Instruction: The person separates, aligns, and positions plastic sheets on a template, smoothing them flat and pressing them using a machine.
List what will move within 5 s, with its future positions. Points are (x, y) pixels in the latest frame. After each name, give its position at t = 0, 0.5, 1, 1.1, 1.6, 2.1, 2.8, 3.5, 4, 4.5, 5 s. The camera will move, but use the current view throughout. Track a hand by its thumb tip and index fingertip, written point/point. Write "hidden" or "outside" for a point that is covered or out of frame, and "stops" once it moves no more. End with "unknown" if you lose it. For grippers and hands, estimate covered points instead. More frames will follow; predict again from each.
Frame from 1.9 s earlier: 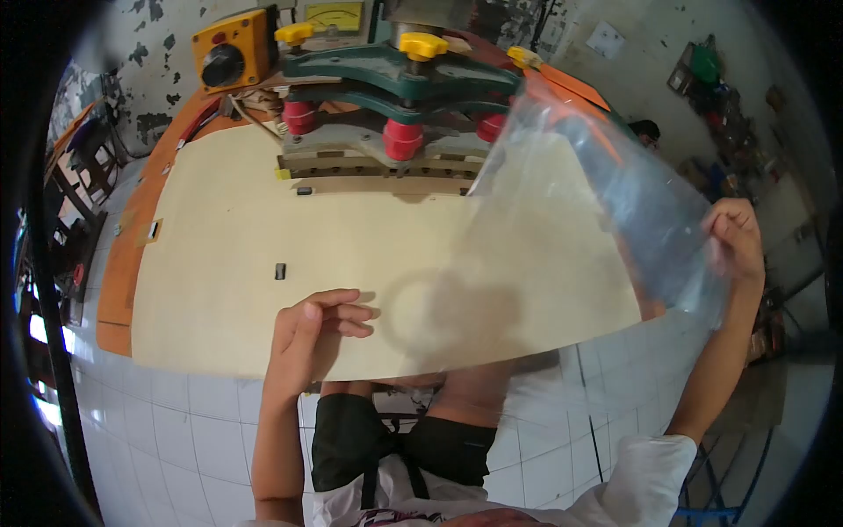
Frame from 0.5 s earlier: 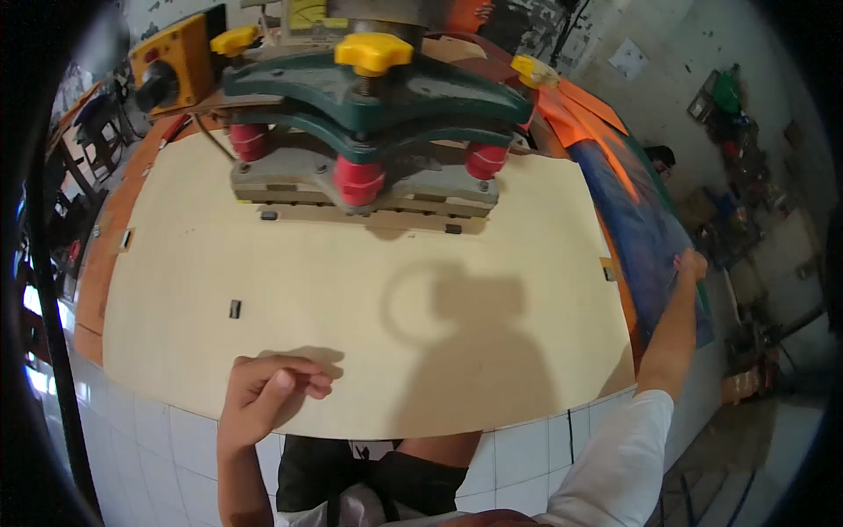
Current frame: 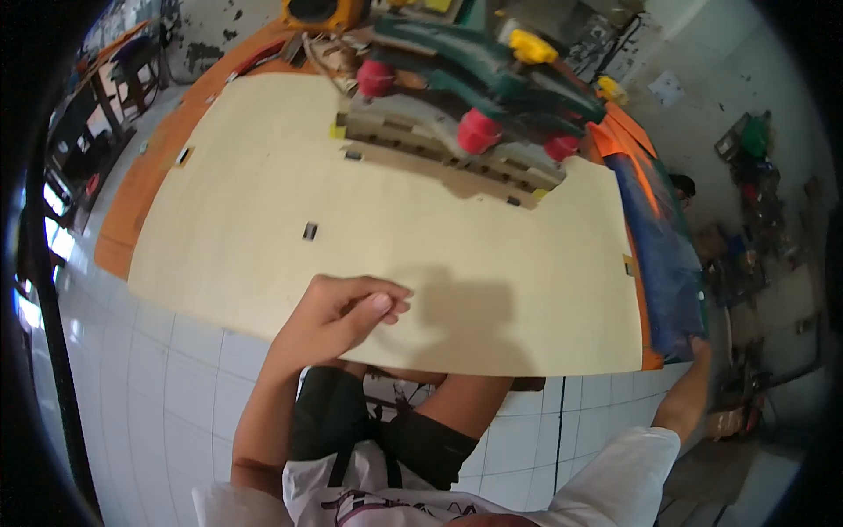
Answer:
clear plastic sheet: hidden hidden hidden hidden hidden hidden (735, 282) (694, 257) (680, 186) (598, 136) (534, 188)
left hand: (385, 295)/(400, 295) (384, 297)/(396, 298) (384, 295)/(396, 296) (385, 295)/(395, 297) (382, 294)/(396, 296) (382, 295)/(396, 296) (383, 293)/(395, 296) (388, 300)/(400, 292) (376, 289)/(395, 273) (371, 281)/(388, 264) (364, 293)/(369, 246)
right hand: (693, 337)/(699, 344) (696, 339)/(699, 346) (698, 342)/(700, 347) (698, 343)/(699, 347) (699, 337)/(698, 338) (703, 338)/(703, 340) (767, 254)/(774, 268) (777, 255)/(774, 258) (800, 157)/(790, 141) (739, 70)/(722, 63) (712, 107)/(697, 108)

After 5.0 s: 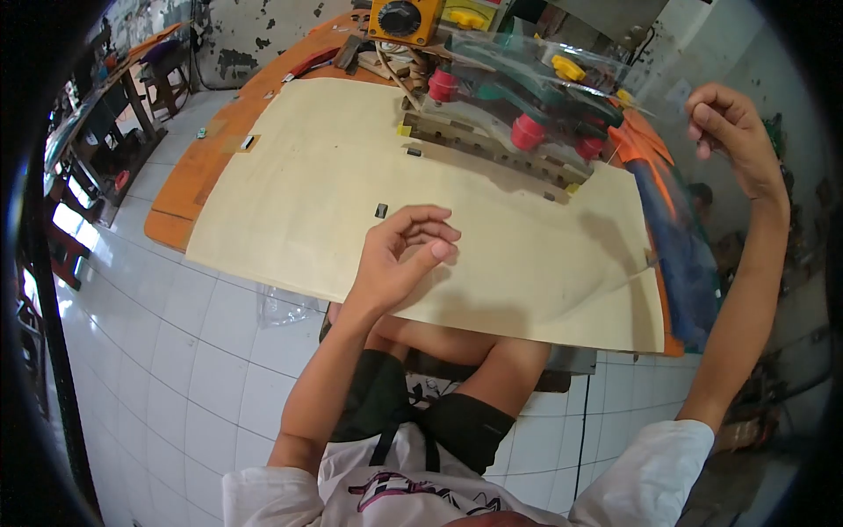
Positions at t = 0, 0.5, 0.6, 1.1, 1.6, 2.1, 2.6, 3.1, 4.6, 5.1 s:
clear plastic sheet: (573, 171) (545, 201) (546, 207) (614, 214) (549, 291) (495, 291) (472, 282) (473, 268) (467, 261) (464, 249)
left hand: (449, 245)/(447, 215) (472, 189)/(446, 147) (456, 205)/(432, 165) (304, 353)/(302, 349) (290, 399)/(282, 382) (423, 384)/(433, 371) (401, 362)/(400, 391) (377, 342)/(378, 367) (405, 196)/(394, 191) (410, 179)/(412, 167)
right hand: (694, 106)/(686, 109) (688, 133)/(680, 137) (689, 138)/(683, 141) (750, 192)/(741, 194) (655, 366)/(651, 364) (468, 380)/(470, 377) (544, 371)/(526, 355) (553, 346)/(565, 341) (565, 251)/(556, 252) (548, 226)/(544, 222)

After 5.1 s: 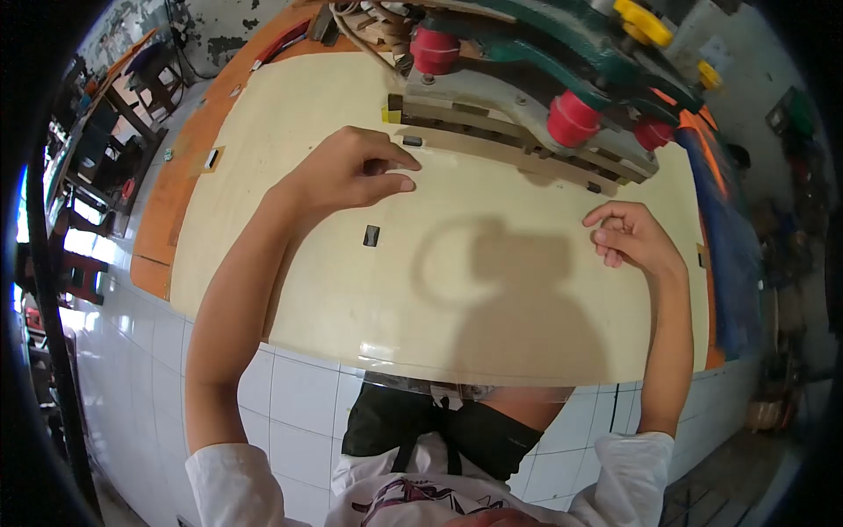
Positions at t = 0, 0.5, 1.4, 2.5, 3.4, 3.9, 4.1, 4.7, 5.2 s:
right hand: (594, 235)/(588, 227) (595, 230)/(587, 222) (596, 218)/(591, 217) (600, 222)/(599, 214) stops

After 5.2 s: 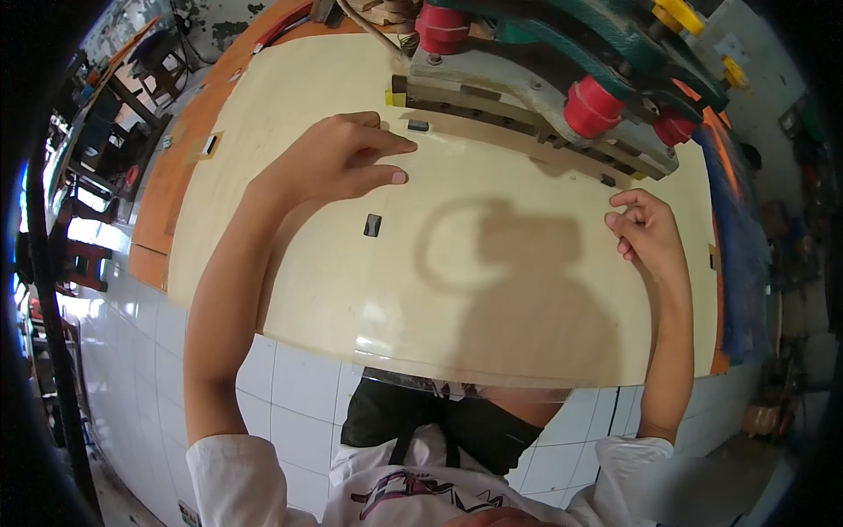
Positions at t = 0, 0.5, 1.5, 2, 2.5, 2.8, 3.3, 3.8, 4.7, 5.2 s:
clear plastic sheet: (494, 270) (496, 268) (498, 270) (501, 266) (501, 267) (501, 267) (503, 269) (498, 266) (479, 269) (474, 283)
right hand: (608, 217)/(612, 207) (609, 217)/(611, 206) (613, 219)/(610, 210) (615, 220)/(611, 210) (614, 219)/(609, 209) (614, 219)/(609, 211) (613, 219)/(621, 222) (611, 216)/(620, 213) (663, 350)/(642, 281) (608, 476)/(609, 339)

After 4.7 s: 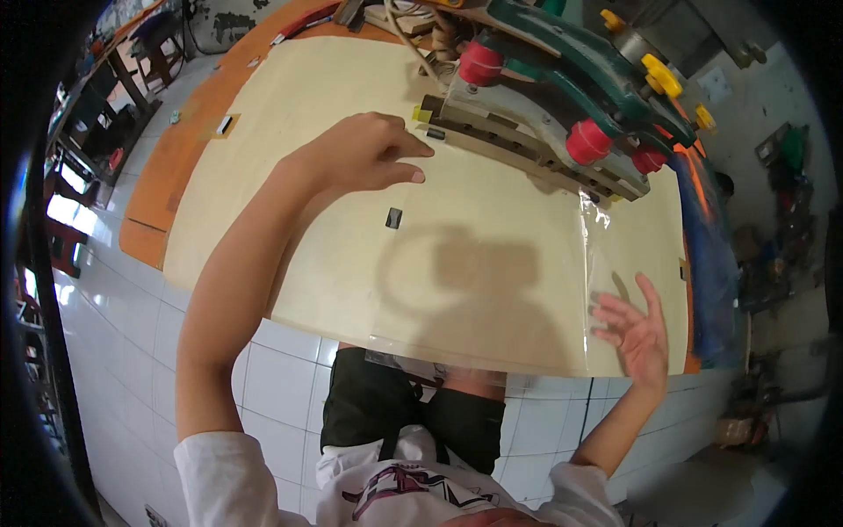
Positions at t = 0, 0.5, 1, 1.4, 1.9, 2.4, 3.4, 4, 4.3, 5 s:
clear plastic sheet: (490, 263) (489, 273) (488, 273) (534, 275) (511, 280) (485, 274) (480, 268) (485, 271) stops
left hand: (416, 179)/(426, 152) (414, 181)/(424, 154) (417, 180)/(423, 155) (411, 181)/(421, 154) (411, 179)/(413, 154) (402, 153)/(400, 153) (408, 157)/(397, 156) (409, 157)/(393, 156) (410, 157)/(394, 156) (407, 166)/(393, 158)
right hand: (647, 333)/(624, 281) (614, 440)/(598, 329) (557, 364)/(559, 322) (670, 392)/(677, 360) (608, 429)/(596, 418) (484, 387)/(476, 377) (453, 374)/(454, 354) (457, 370)/(461, 351) stops

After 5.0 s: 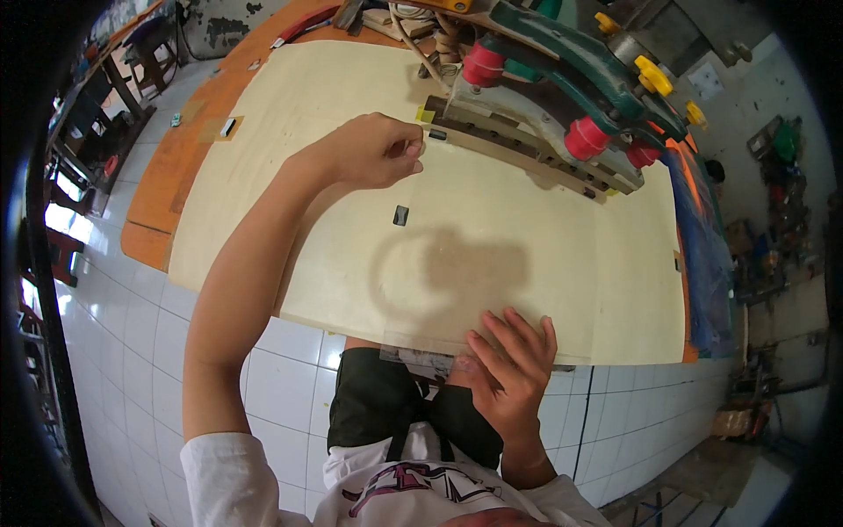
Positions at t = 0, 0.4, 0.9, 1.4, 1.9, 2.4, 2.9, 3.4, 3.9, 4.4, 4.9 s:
clear plastic sheet: (493, 263) (495, 264) (501, 265) (502, 261) (501, 258) (513, 255) (512, 256) (498, 253) stops
left hand: (412, 165)/(399, 157) (415, 165)/(422, 159) (418, 167)/(422, 163) (416, 165)/(421, 162) (419, 166)/(426, 162) (424, 164)/(428, 160) (426, 164)/(430, 160) (429, 174)/(430, 151) stops
right hand: (466, 359)/(469, 342) (467, 357)/(471, 339) (580, 340)/(593, 329) (628, 245)/(611, 235) (592, 217)/(599, 212) (593, 219)/(591, 212) (592, 221)/(591, 211) stops

